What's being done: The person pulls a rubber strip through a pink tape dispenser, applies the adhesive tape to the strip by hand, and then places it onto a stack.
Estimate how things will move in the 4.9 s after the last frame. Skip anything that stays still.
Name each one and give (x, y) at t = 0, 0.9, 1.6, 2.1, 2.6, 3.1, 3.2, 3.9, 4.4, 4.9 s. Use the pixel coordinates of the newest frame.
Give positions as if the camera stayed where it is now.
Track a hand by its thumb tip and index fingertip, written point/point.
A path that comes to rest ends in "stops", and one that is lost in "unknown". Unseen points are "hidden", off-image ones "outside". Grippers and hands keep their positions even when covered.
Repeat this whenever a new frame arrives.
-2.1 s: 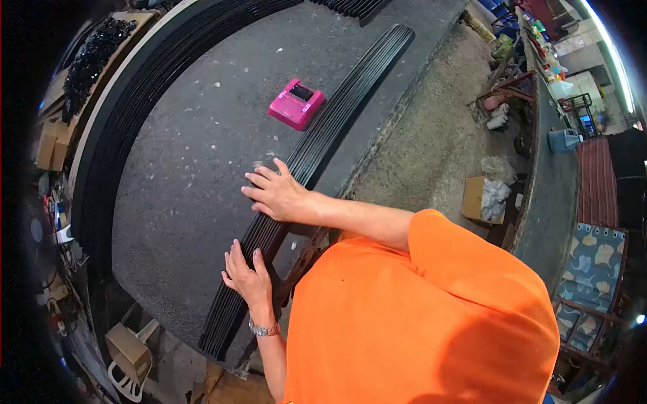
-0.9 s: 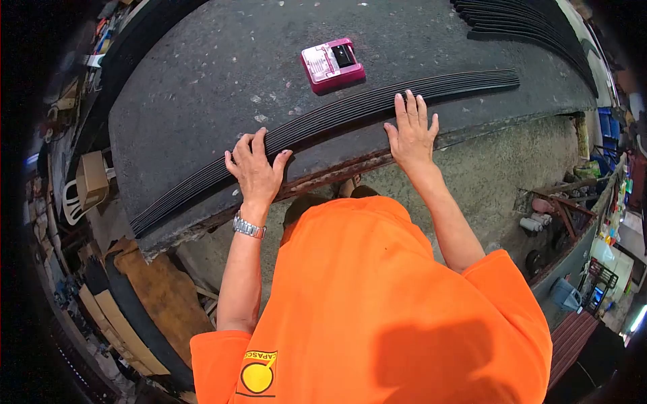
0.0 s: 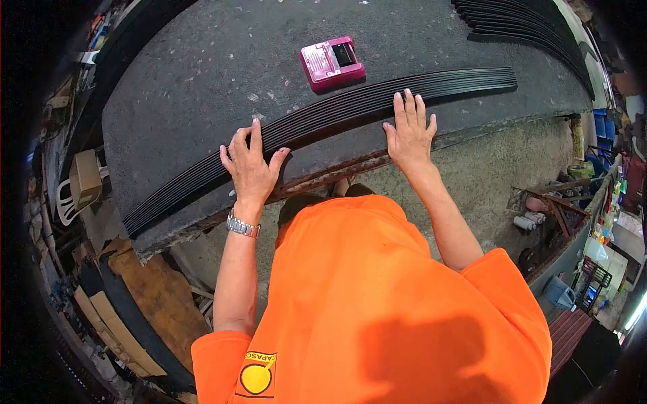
left hand: (283, 150)/(256, 122) (284, 151)/(255, 122) (285, 151)/(264, 122) (283, 151)/(263, 123) (258, 164)/(233, 136) (233, 175)/(211, 146) (233, 175)/(211, 146) (234, 175)/(212, 144) (237, 167)/(215, 137) (298, 144)/(274, 107)
right hand: (387, 126)/(398, 96) (362, 107)/(370, 79) (362, 105)/(369, 79) (363, 105)/(370, 78) (365, 104)/(370, 78) (359, 99)/(370, 76) unknown

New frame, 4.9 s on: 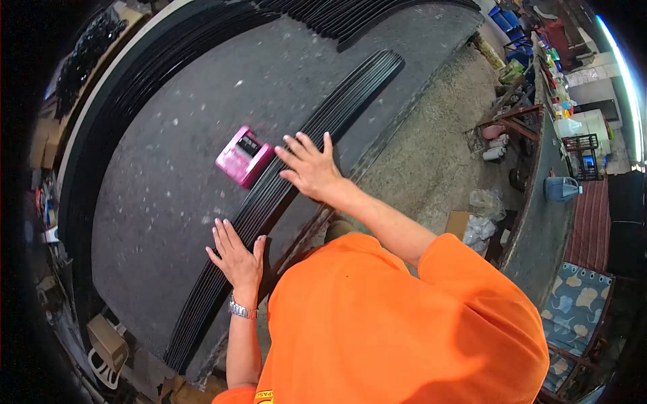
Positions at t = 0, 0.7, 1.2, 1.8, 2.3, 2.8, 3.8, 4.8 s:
long black rubber strip: hidden hidden hidden (231, 248) (243, 179) outside (218, 38) (175, 81)
left hand: (260, 238)/(224, 221) (295, 196)/(259, 185) (291, 202)/(256, 208) (253, 219)/(247, 223) (197, 284)/(190, 279) unknown
right hand: (283, 174)/(280, 148) (381, 52)/(385, 44) (381, 53)/(382, 47) (364, 89)/(347, 83) (389, 40)/(385, 34) (299, 61)/(301, 55) (249, 127)/(241, 127) (251, 132)/(245, 131)

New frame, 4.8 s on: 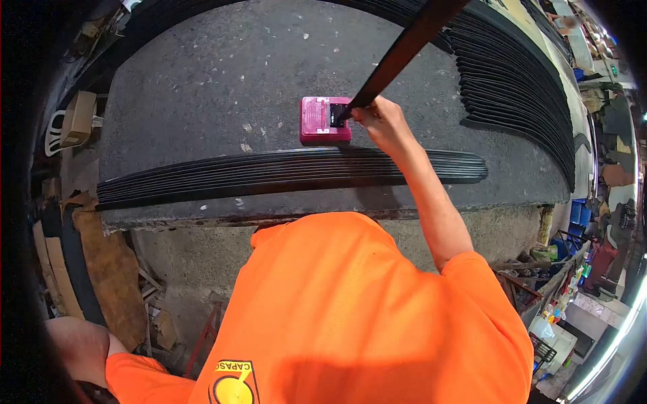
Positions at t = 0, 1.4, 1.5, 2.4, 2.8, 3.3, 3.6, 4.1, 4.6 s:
long black rubber strip: (412, 42) (239, 122) (240, 122) (245, 119) (274, 120) (335, 116) (376, 121) (424, 142) (470, 180)
right hand: (357, 112)/(353, 107) (284, 130)/(284, 123) (286, 127)/(286, 122) (296, 127)/(295, 122) (340, 122)/(338, 118) (438, 138)/(441, 138) (490, 163)/(492, 161) (538, 211)/(540, 210) (560, 267)/(564, 268)

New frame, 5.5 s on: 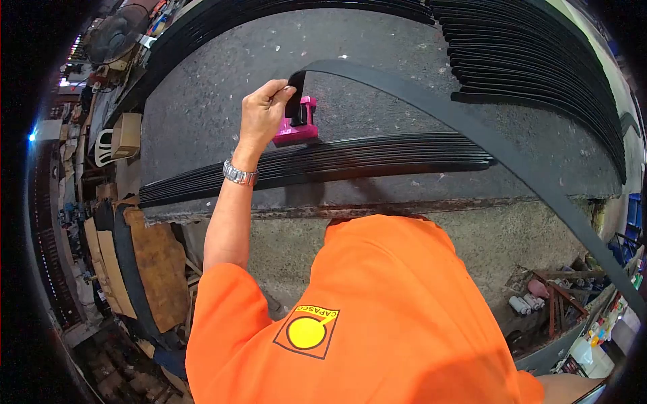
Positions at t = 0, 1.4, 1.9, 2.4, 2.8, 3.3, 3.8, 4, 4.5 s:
long black rubber strip: (495, 146) (234, 94) (217, 121) (203, 146) (249, 135) (304, 118) (371, 113) (404, 117) (473, 146)
left hand: (291, 89)/(288, 83) (74, 180)/(71, 178) unknown

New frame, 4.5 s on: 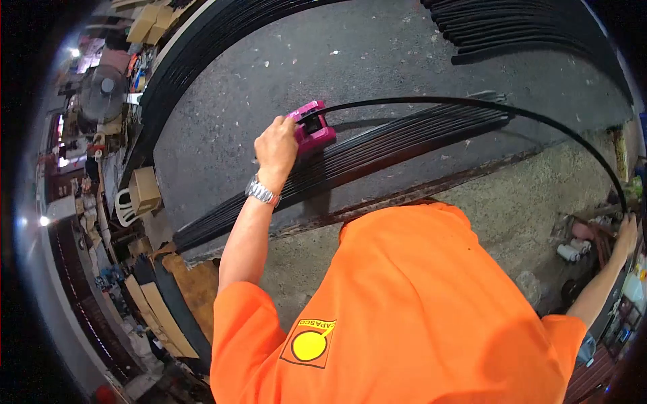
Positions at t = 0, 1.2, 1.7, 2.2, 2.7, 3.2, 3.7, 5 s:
long black rubber strip: (485, 104) (431, 98) (278, 68) (283, 80) (279, 89) (279, 89) (279, 89) (266, 95)
left hand: (293, 128)/(292, 128) (139, 127)/(142, 118) (152, 201)/(156, 197) (177, 206)/(181, 206) (213, 187)/(193, 191) (214, 189)/(195, 190) (211, 189)/(194, 191) (342, 72)/(347, 66)

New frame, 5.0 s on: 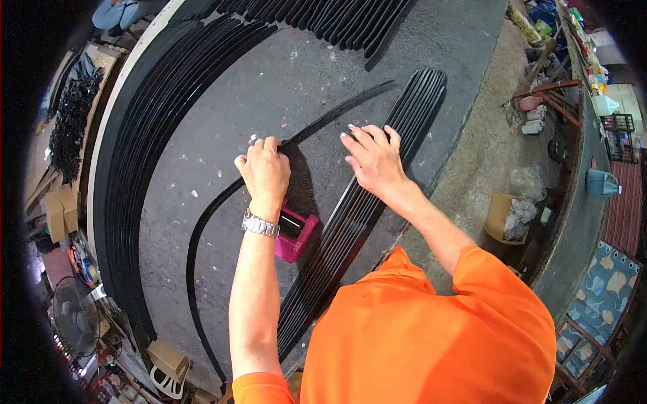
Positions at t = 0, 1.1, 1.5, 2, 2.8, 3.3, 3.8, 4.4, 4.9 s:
long black rubber strip: (207, 213) (208, 213) (208, 213) (210, 212) (211, 211) (210, 212) (209, 211) (200, 217) (206, 192)
left hand: (276, 156)/(276, 146) (306, 135)/(302, 128) (305, 136)/(302, 129) (307, 136)/(303, 130) (307, 137)/(304, 130) (306, 136)/(305, 132) (307, 138)/(303, 130) (304, 142)/(301, 125) (241, 304)/(224, 304)
right hand: (350, 161)/(346, 132) (339, 151)/(333, 115) (334, 150)/(326, 115) (356, 134)/(356, 99) (366, 130)/(370, 96) (330, 157)/(325, 124) (398, 105)/(411, 75) (451, 88)/(461, 77) (453, 91)/(461, 82)

